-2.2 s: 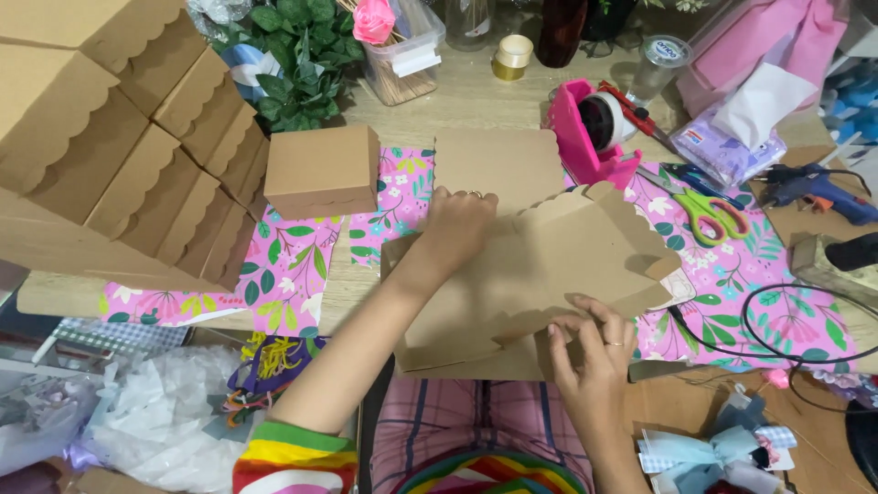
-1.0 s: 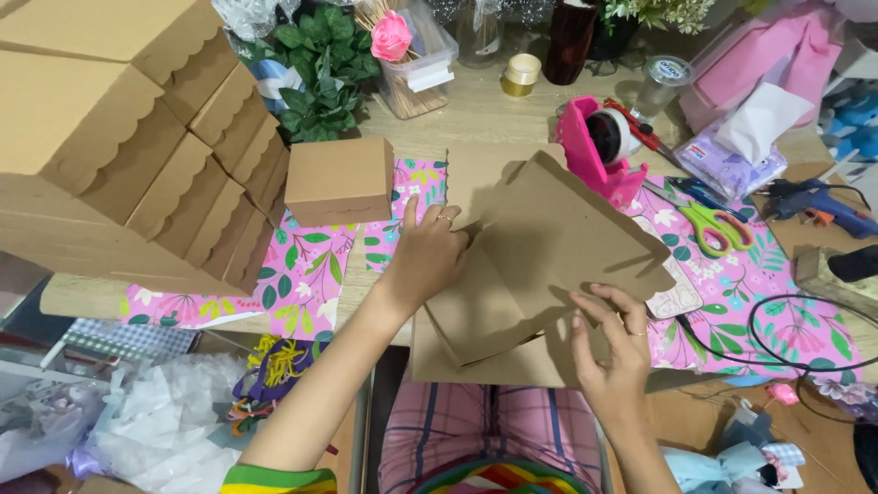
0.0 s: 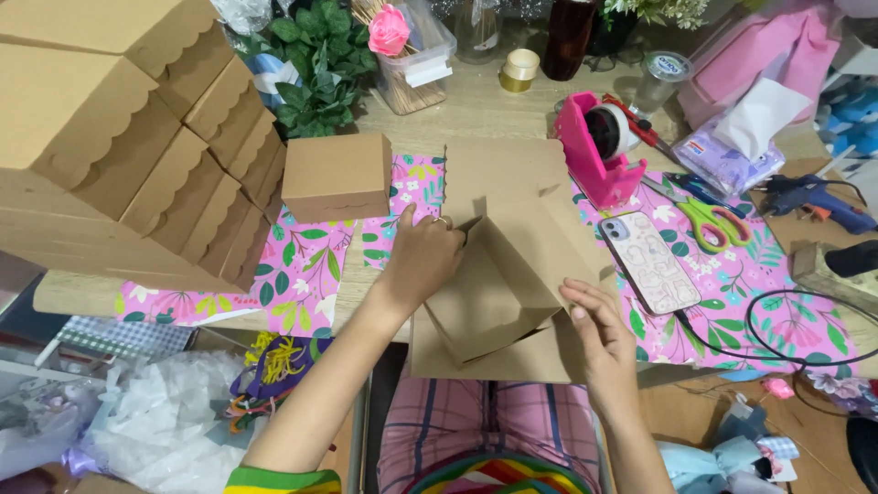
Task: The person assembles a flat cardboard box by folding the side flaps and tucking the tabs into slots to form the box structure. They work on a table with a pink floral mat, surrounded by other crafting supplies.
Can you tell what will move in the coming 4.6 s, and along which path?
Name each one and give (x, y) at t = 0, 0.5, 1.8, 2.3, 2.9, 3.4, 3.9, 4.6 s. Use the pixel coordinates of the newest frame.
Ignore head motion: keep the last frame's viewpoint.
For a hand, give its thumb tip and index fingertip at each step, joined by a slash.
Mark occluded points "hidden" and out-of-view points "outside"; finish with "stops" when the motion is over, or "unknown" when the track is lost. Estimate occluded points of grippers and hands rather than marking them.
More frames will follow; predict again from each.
brown cardboard box with scalloped lid: (514, 274) (535, 257) (530, 252) (526, 260) (517, 267) (519, 262) (520, 261) (514, 239)
left hand: (456, 248)/(453, 248) (540, 292)/(526, 276) (519, 314)/(518, 324) (518, 321)/(514, 331) (522, 338)/(523, 335) (520, 332)/(521, 334) (527, 337)/(520, 332) (545, 289)/(539, 276)
right hand: (577, 308)/(563, 291) (574, 313)/(566, 293) (528, 336)/(537, 351) (534, 335)/(532, 352) (529, 337)/(536, 348) (534, 334)/(536, 348) (539, 329)/(537, 334) (509, 364)/(519, 341)

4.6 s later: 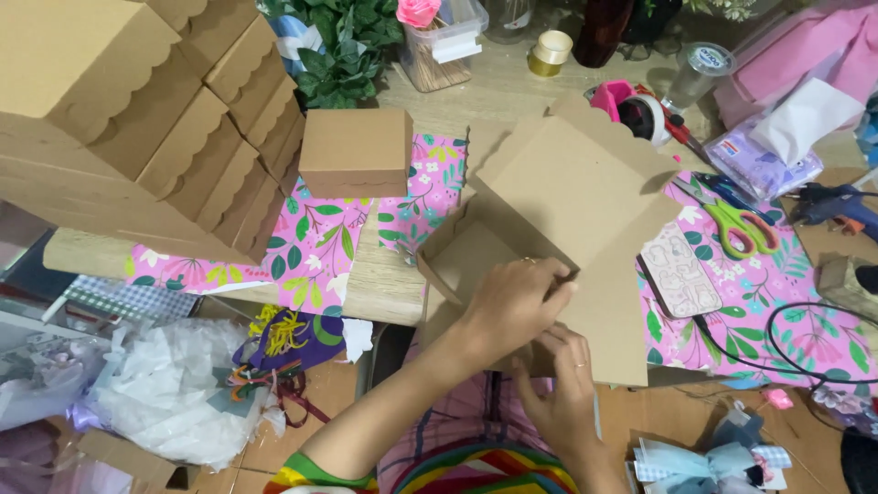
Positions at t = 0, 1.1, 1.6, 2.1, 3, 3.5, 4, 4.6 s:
brown cardboard box with scalloped lid: (538, 231) (546, 212) (527, 226) (533, 258) (537, 259) (532, 257) (529, 258) (524, 255)
left hand: (567, 285)/(560, 271) (520, 287)/(546, 272) (504, 279)/(513, 278) (557, 303)/(545, 313) (563, 310)/(562, 316) (562, 306)/(550, 311) (557, 301)/(556, 314) (550, 302)/(539, 305)
right hand: (522, 359)/(535, 335) (563, 318)/(572, 320) (615, 326)/(597, 303) (566, 328)/(570, 339) (568, 320)/(569, 340) (567, 324)/(565, 334) (564, 320)/(561, 330) (564, 309)/(560, 319)

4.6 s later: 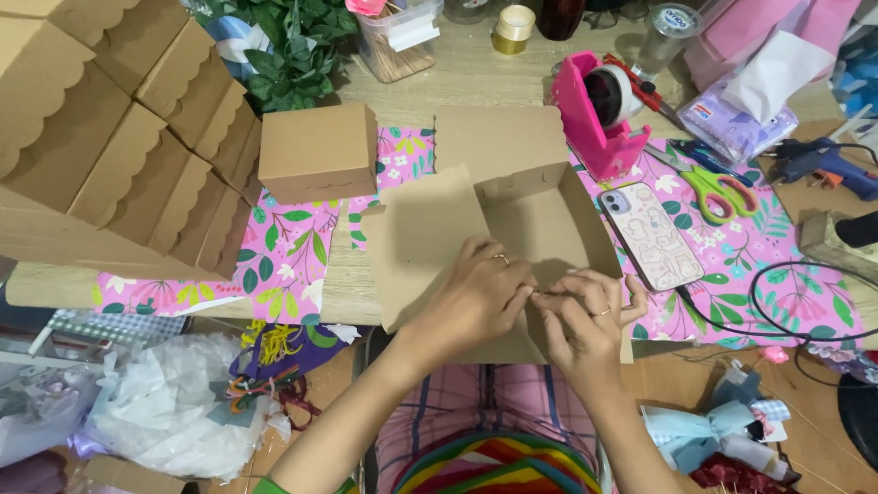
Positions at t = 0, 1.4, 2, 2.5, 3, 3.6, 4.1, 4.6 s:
brown cardboard box with scalloped lid: (497, 244) (496, 240) (496, 245) (495, 246) (490, 261) (506, 252) (504, 244) (515, 247)
left hand: (527, 291)/(517, 294) (542, 334)/(532, 236) (385, 360)/(380, 308) (422, 353)/(420, 316) (452, 364)/(451, 367) (471, 361)/(470, 365) (484, 356)/(483, 366) (492, 367)/(490, 370)
right hand: (542, 296)/(539, 307) (539, 288)/(546, 291) (560, 295)/(559, 294) (552, 390)/(538, 403) (555, 359)/(548, 376) (525, 347)/(526, 366) (514, 357)/(519, 374) (515, 360)/(525, 376)

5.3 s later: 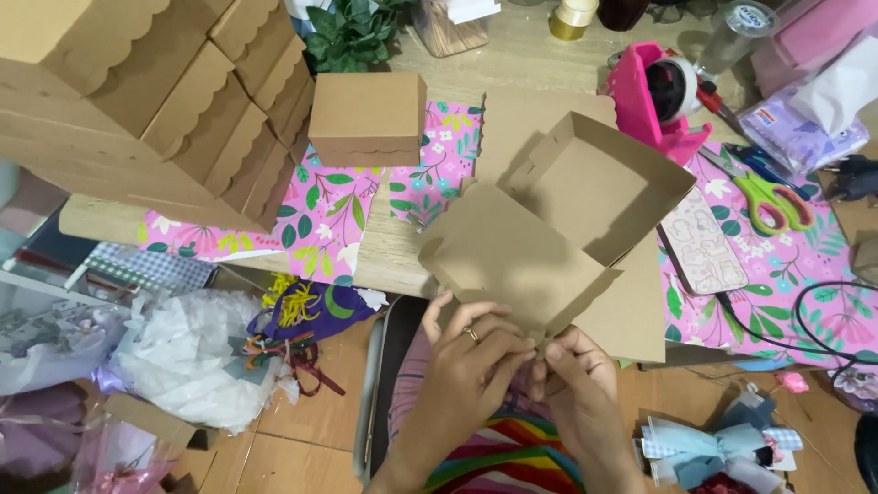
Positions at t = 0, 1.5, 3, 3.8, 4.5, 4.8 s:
brown cardboard box with scalloped lid: (554, 226) (558, 234) (577, 234) (601, 230) (617, 242) (634, 244)
left hand: (525, 347)/(528, 358) (541, 355)/(543, 353) (521, 311)/(516, 312) (602, 320)/(607, 321) (672, 311)/(670, 314) (684, 336)/(710, 338)
right hand: (549, 348)/(553, 365) (548, 353)/(556, 361) (545, 360)/(548, 330) (652, 361)/(647, 368) (739, 355)/(750, 363) (757, 356)/(782, 364)

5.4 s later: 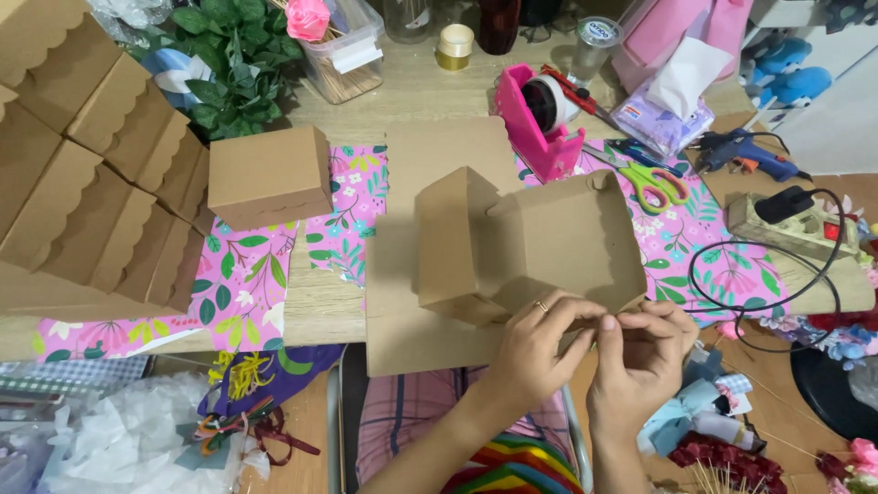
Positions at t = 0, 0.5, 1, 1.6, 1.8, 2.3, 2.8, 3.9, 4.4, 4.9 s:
brown cardboard box with scalloped lid: (528, 250) (501, 257) (461, 263) (443, 267) (443, 268) (443, 270) (441, 272) (467, 257) (480, 278) (468, 295)
left hand: (594, 326)/(597, 312) (579, 308)/(582, 288) (507, 317)/(508, 317) (501, 325)/(498, 321) (501, 326)/(499, 322) (496, 323)/(495, 318) (498, 322)/(496, 318) (470, 310)/(477, 313) (419, 299)/(436, 309) (362, 288)/(394, 268)
right hand: (614, 314)/(627, 319) (602, 309)/(613, 295) (536, 323)/(538, 317) (529, 325)/(532, 330) (527, 328)/(531, 334) (518, 328)/(521, 333) (511, 319)/(511, 323) (494, 331)/(514, 279) (568, 305)/(586, 237) (541, 304)/(548, 270)

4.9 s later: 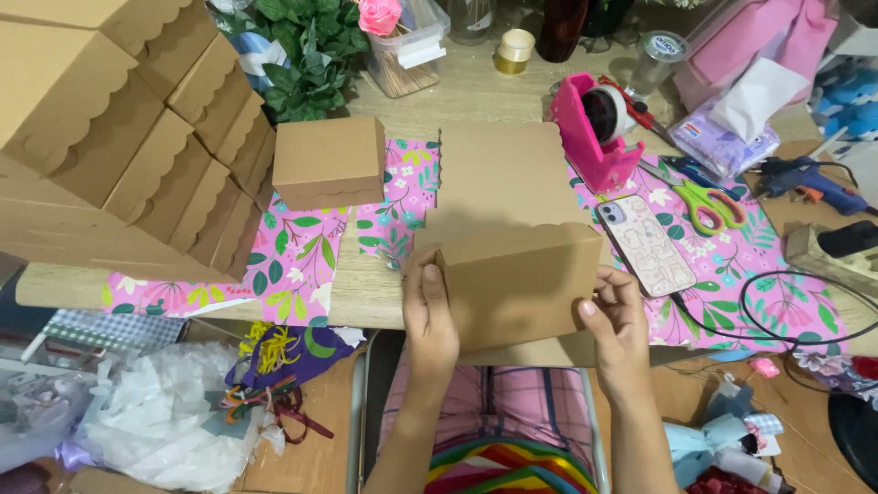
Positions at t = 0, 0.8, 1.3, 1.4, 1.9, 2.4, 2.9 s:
brown cardboard box with scalloped lid: (519, 288) (523, 307) (529, 286) (531, 288) (528, 295) (529, 301) (529, 308)
left hand: (423, 268)/(453, 253) (471, 292)/(458, 266) (485, 322)/(468, 278) (484, 325)/(466, 281) (481, 327)/(464, 287) (477, 330)/(463, 294) (484, 349)/(467, 283)
right hand: (587, 306)/(596, 274) (586, 302)/(583, 269) (593, 331)/(606, 289) (592, 337)/(610, 297) (603, 337)/(618, 302) (602, 337)/(616, 298) (599, 354)/(612, 285)

